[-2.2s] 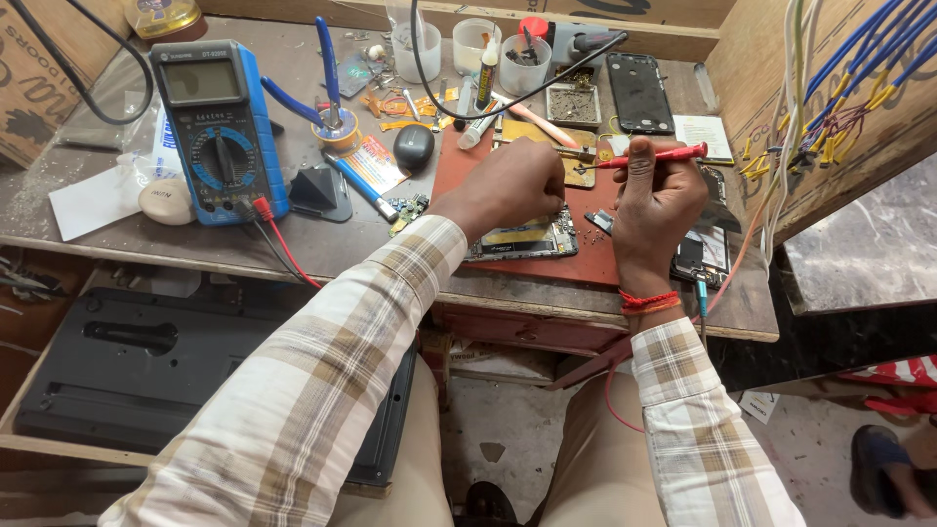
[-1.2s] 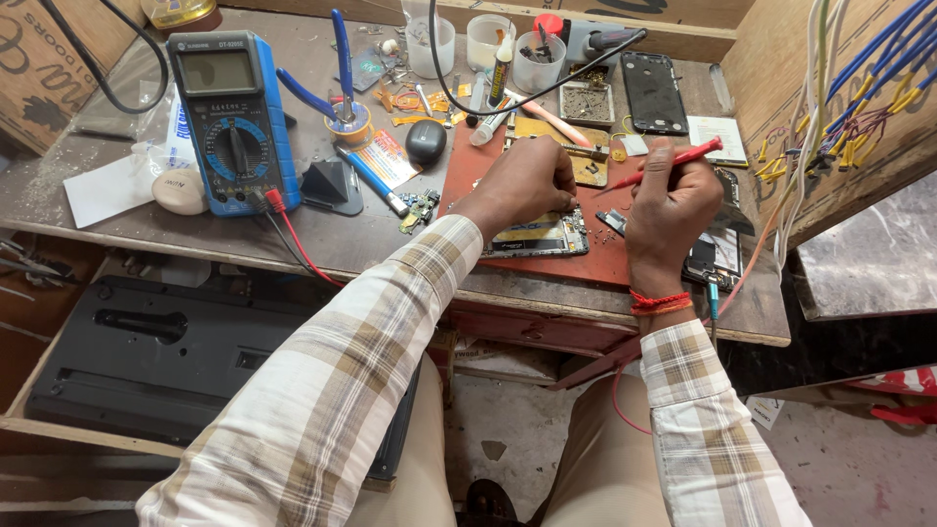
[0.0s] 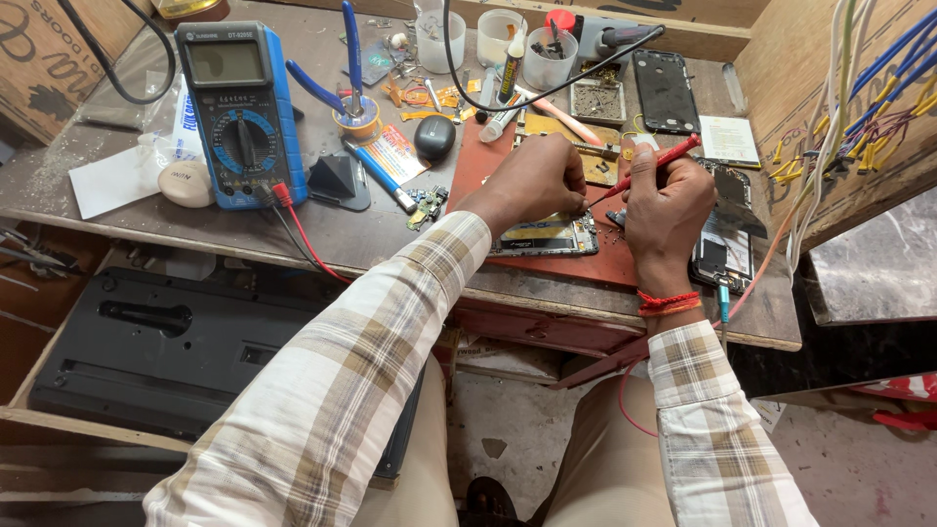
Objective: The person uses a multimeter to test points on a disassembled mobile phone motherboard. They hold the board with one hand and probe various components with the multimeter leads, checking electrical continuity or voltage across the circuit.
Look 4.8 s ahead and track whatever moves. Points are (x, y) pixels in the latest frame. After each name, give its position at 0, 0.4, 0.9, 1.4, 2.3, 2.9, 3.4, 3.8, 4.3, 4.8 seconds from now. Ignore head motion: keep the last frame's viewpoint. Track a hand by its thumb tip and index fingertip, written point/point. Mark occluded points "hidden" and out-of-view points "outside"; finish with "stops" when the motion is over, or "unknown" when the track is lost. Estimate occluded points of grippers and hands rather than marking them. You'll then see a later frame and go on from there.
red precision screwdriver: (654, 164) (665, 171) (686, 181) (709, 205) (690, 193) (686, 193) (705, 206) (734, 224) (711, 222) (739, 236)
left hand: (578, 206)/(574, 196) (582, 211)/(578, 202) (595, 223)/(586, 202) (621, 241)/(617, 225) (611, 232)/(609, 217) (607, 234)/(608, 216) (613, 242)/(605, 218) (636, 255)/(626, 233) (623, 251)/(613, 226) (646, 262)/(635, 217)
right hand: (642, 139)/(631, 183) (657, 146)/(643, 190) (679, 154)/(659, 193) (700, 182)/(682, 218) (683, 172)/(666, 207) (679, 172)/(663, 208) (700, 181)/(678, 209) (730, 200)/(708, 228) (707, 197)/(685, 225) (733, 212)/(711, 240)

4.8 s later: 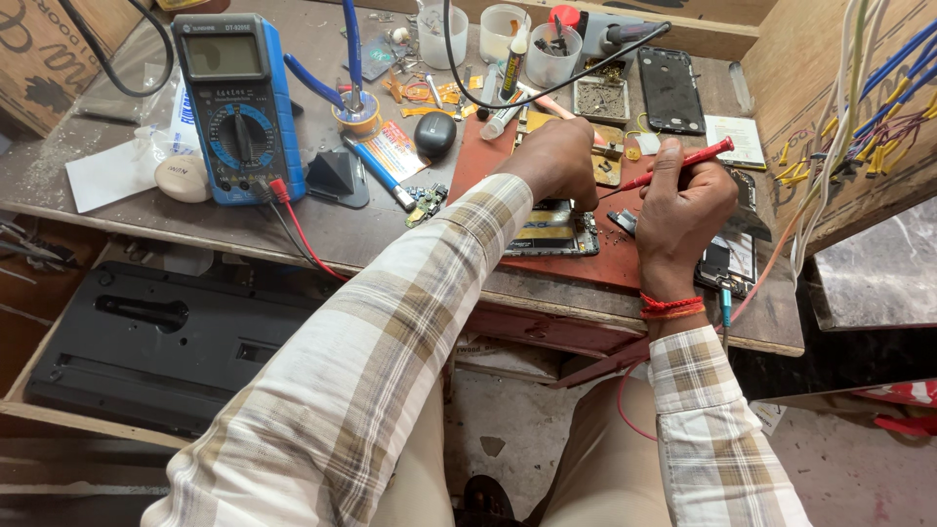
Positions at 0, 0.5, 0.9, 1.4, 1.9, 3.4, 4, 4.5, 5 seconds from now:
red precision screwdriver: (679, 165) (764, 223) (758, 157) outside outside outside outside outside outside
left hand: (580, 207)/(573, 158) (646, 254)/(633, 223) (637, 202)/(621, 168) (559, 54)/(544, 41) (541, 39)/(542, 20) (428, 25)/outside (423, 18)/outside (425, 22)/outside (422, 27)/outside
right hand: (671, 134)/(648, 174) (762, 195)/(733, 225) (758, 122)/(726, 162) outside outside (578, 34)/(592, 8) (581, 15)/outside outside outside

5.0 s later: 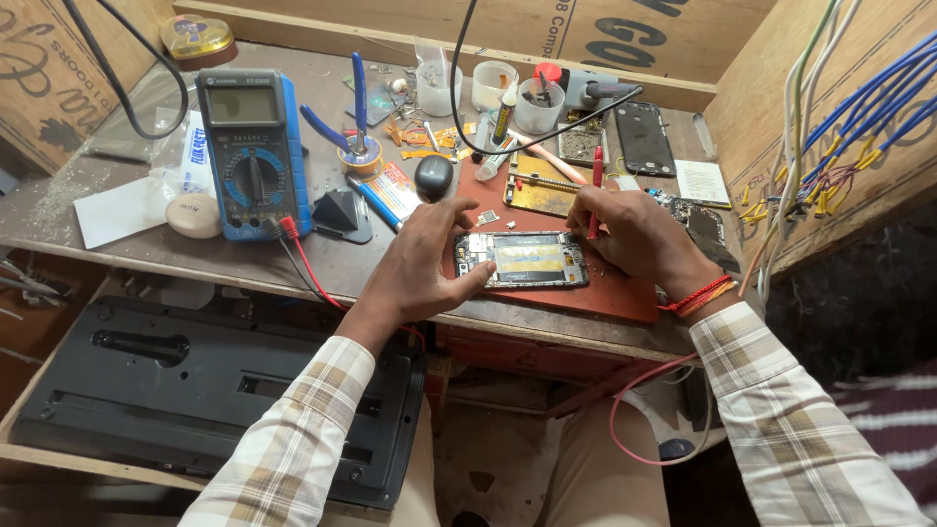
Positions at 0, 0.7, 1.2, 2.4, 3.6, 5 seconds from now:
red precision screwdriver: (596, 192) (572, 190) (567, 193) (565, 200) (609, 177) (562, 231)
left hand: (490, 268)/(473, 206) (492, 288)/(479, 206) (489, 286)/(476, 204) (484, 286)/(467, 206) stops
right hand: (578, 228)/(583, 216) (577, 230)/(575, 218) (580, 229)/(573, 220) (565, 221)/(569, 228) (603, 166)/(589, 178) (562, 231)/(556, 217)

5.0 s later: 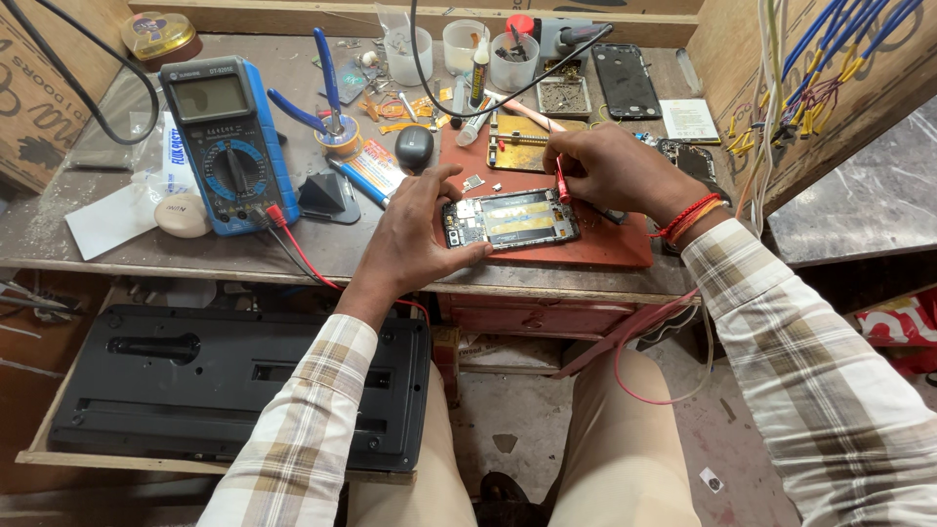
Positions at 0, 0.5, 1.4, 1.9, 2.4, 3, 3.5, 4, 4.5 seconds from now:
red precision screwdriver: (562, 180) (563, 174) (566, 177) (568, 176) (568, 175) (568, 176) (569, 176) (593, 160) (579, 151)
right hand: (562, 180)/(554, 166) (557, 177)/(552, 164) (567, 181)/(558, 166) (568, 181)/(560, 168) (566, 185)/(561, 169) (568, 184)/(560, 170) (569, 185)/(563, 173) (571, 163)/(573, 157) (561, 189)/(559, 173)

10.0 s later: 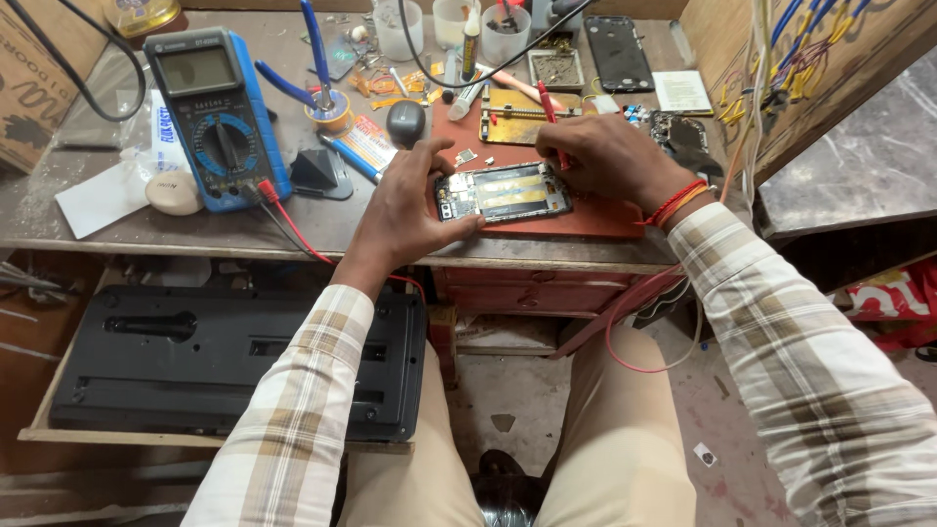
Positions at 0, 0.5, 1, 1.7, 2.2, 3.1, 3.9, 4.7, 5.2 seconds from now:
red precision screwdriver: (555, 127) (556, 127) (557, 123) (619, 82) (596, 99) (587, 104) (572, 110) stops
right hand: (555, 159)/(559, 151) (560, 165)/(549, 148) (554, 160)/(546, 146) (607, 74)/(594, 83) (586, 95)/(582, 99) (576, 99)/(575, 104) (551, 120)/(565, 118) (552, 118)/(597, 55) (569, 104)/(588, 63)

